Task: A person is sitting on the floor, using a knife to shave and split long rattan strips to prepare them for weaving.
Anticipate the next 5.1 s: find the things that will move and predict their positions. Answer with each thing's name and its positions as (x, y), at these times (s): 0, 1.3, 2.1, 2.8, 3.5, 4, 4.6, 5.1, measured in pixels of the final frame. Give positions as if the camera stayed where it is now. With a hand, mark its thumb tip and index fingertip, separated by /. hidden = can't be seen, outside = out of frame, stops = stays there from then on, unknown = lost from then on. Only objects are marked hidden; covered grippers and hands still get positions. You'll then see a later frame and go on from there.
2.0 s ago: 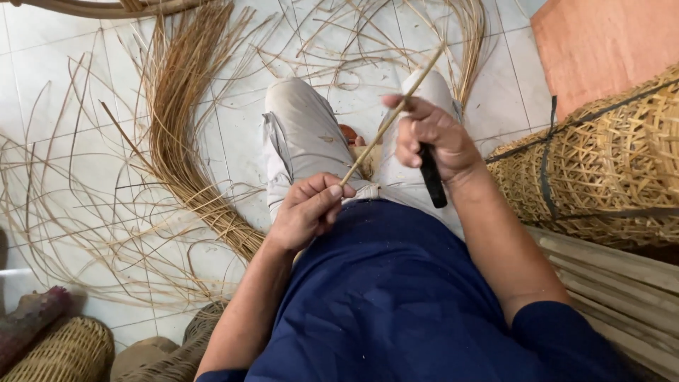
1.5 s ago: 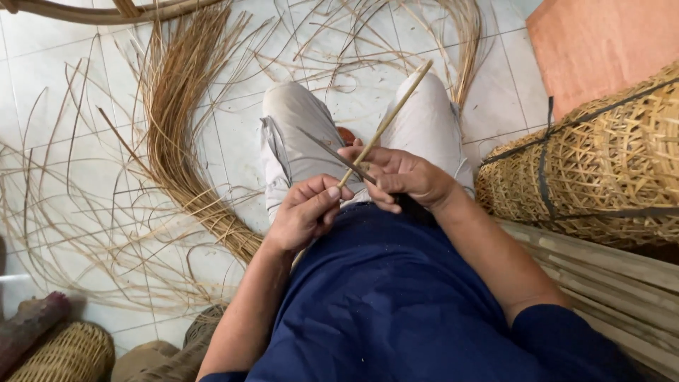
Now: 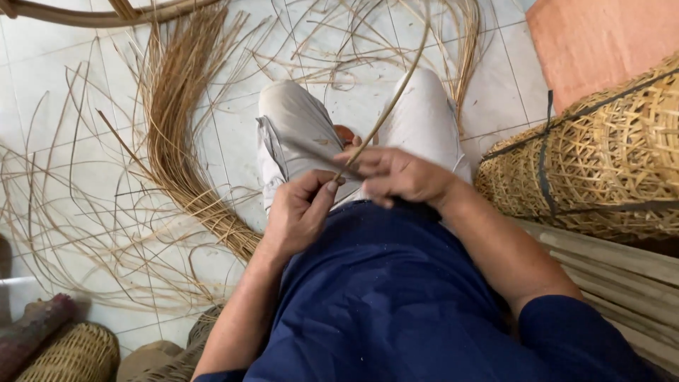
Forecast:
black-handled knife: (350, 172) (355, 173) (342, 181) (341, 182) (339, 185) (339, 179) (354, 156) (347, 168)
long rattan strip: (373, 132) (362, 134) (355, 143) (354, 143) (351, 146) (355, 150) (358, 136) (345, 192)
left hand: (337, 181)/(346, 181) (330, 185)/(342, 173) (342, 180)/(339, 194) (336, 186)/(334, 191) (337, 189)/(340, 180) (334, 186)/(328, 188) (332, 187)/(339, 165) (334, 185)/(340, 173)
right hand: (363, 188)/(335, 152) (357, 191)/(336, 146) (350, 199)/(335, 151) (350, 198)/(337, 148) (346, 201)/(329, 173) (348, 195)/(341, 172) (346, 174)/(359, 169) (350, 168)/(366, 176)

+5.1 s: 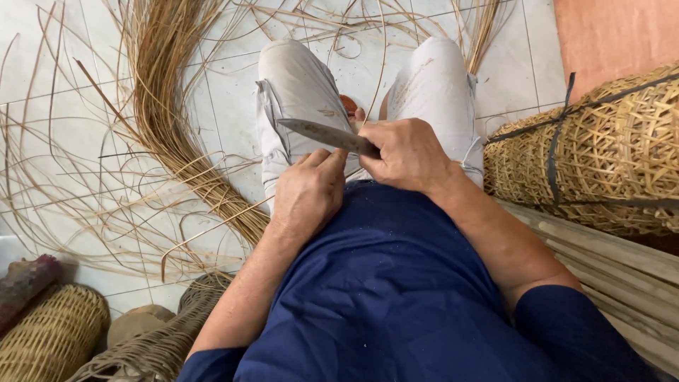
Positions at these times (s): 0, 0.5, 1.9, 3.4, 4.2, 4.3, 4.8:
black-handled knife: (355, 143) (481, 94) (378, 160) (357, 161) (398, 119) (398, 114) (365, 150)
long rattan strip: (352, 170) (347, 108) (375, 115) (372, 124) (362, 129) (364, 127) (373, 116)
left hand: (341, 162)/(348, 149) (305, 168)/(315, 155) (333, 170)/(339, 174) (342, 172)/(340, 167) (328, 166)/(328, 168) (326, 165)/(327, 168) (333, 175)/(334, 172)
right hand: (359, 144)/(375, 153) (477, 38)/(476, 50) (373, 166)/(339, 123) (374, 176)/(344, 140) (401, 129)/(382, 92) (400, 121)/(384, 84) (369, 165)/(338, 123)

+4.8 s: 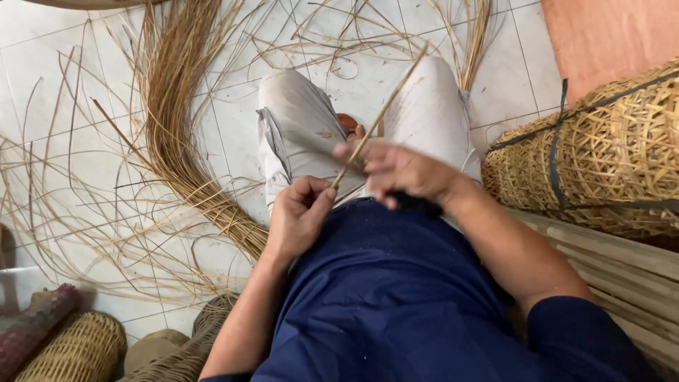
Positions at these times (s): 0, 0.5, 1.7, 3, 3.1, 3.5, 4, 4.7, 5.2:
black-handled knife: (361, 169) (369, 168) (378, 159) (370, 165) (361, 166) (372, 167) (369, 140) (352, 170) (347, 176)
long rattan strip: (367, 136) (364, 135) (363, 136) (362, 132) (367, 141) (361, 140) (349, 138) (355, 135) (355, 135)
left hand: (332, 193)/(334, 191) (333, 192)/(335, 191) (333, 190)/(334, 191) (327, 189)/(333, 192) (328, 194)/(332, 198) (326, 191)/(333, 194) (332, 181)/(339, 173) (351, 166)/(350, 172) (352, 171)/(353, 182)
right hand: (365, 183)/(333, 145) (373, 175)/(349, 149) (378, 167)/(352, 126) (375, 167)/(351, 144) (377, 179)/(349, 149) (381, 176)/(355, 143) (380, 158)/(355, 125) (362, 186)/(335, 143) (357, 191)/(339, 142)

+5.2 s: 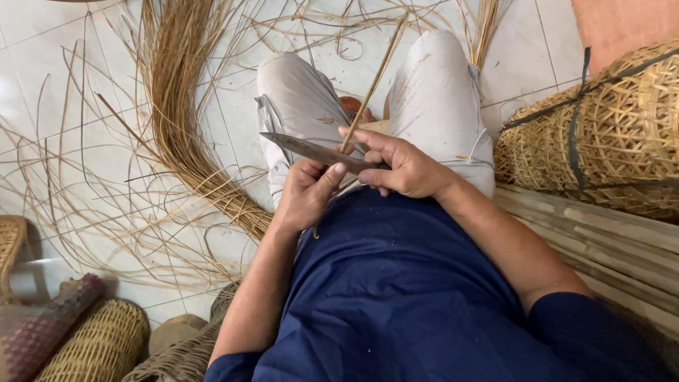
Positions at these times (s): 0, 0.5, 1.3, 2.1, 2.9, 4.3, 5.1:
black-handled knife: (350, 162) (348, 170) (345, 168) (354, 152) (430, 72) (375, 137) (354, 164)
long rattan strip: (356, 119) (350, 125) (341, 123) (371, 111) (353, 124) (357, 116) (358, 111)
left hand: (353, 158)/(355, 169) (340, 174)/(348, 153) (340, 173)/(340, 152) (336, 169)/(341, 157) (316, 178)/(326, 167) (326, 171)/(333, 185) (325, 170)/(339, 187)
right hand: (360, 178)/(340, 127) (357, 184)/(335, 150) (353, 181)/(333, 142) (343, 164)/(356, 153) (412, 54)/(416, 76) (375, 127)/(343, 111) (356, 173)/(327, 142)

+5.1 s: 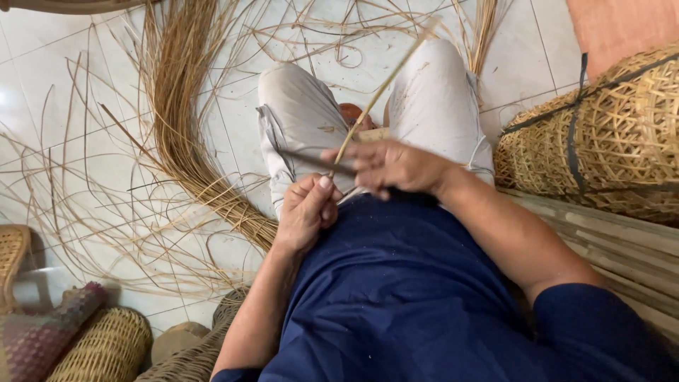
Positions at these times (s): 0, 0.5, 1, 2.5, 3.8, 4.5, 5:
black-handled knife: (355, 173) (374, 156) (364, 168) (373, 152) (373, 163) (440, 122) (367, 180)
long rattan strip: (359, 121) (351, 127) (363, 129) (349, 129) (376, 148) (216, 107) (348, 192)
left hand: (326, 178)/(340, 195) (331, 182)/(334, 188) (324, 176)/(324, 183) (333, 180)/(347, 182) (324, 174)/(334, 160) (217, 132)/(215, 124) (346, 207)/(358, 194)
right hand: (358, 181)/(329, 151) (363, 155)/(338, 121) (356, 168)/(329, 138) (370, 150)/(346, 118) (376, 169)/(357, 166) (441, 110)/(414, 100) (373, 192)/(351, 158)

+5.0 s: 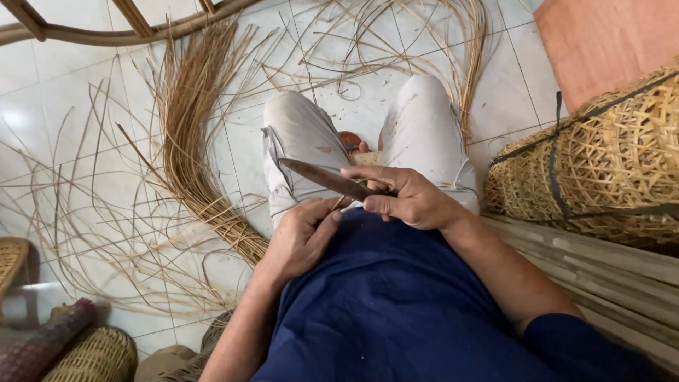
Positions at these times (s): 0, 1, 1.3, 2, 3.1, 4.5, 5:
black-handled knife: (359, 191) (371, 172) (374, 176) (369, 174) (353, 197) (388, 168) (491, 98)
long rattan strip: (342, 202) (356, 182) (362, 181) (385, 166) (354, 204) (375, 176) (320, 203)
left hand: (339, 215)/(351, 205) (345, 193)/(346, 187) (343, 190)/(350, 192) (356, 183)/(364, 176) (363, 197)/(363, 179) (379, 183)/(371, 193) (329, 208)/(323, 225)
right hand: (364, 202)/(345, 170) (378, 188)/(363, 157) (384, 196)/(370, 166) (370, 187)/(359, 157) (361, 207)/(342, 182) (386, 154)/(361, 139) (481, 106)/(469, 81)

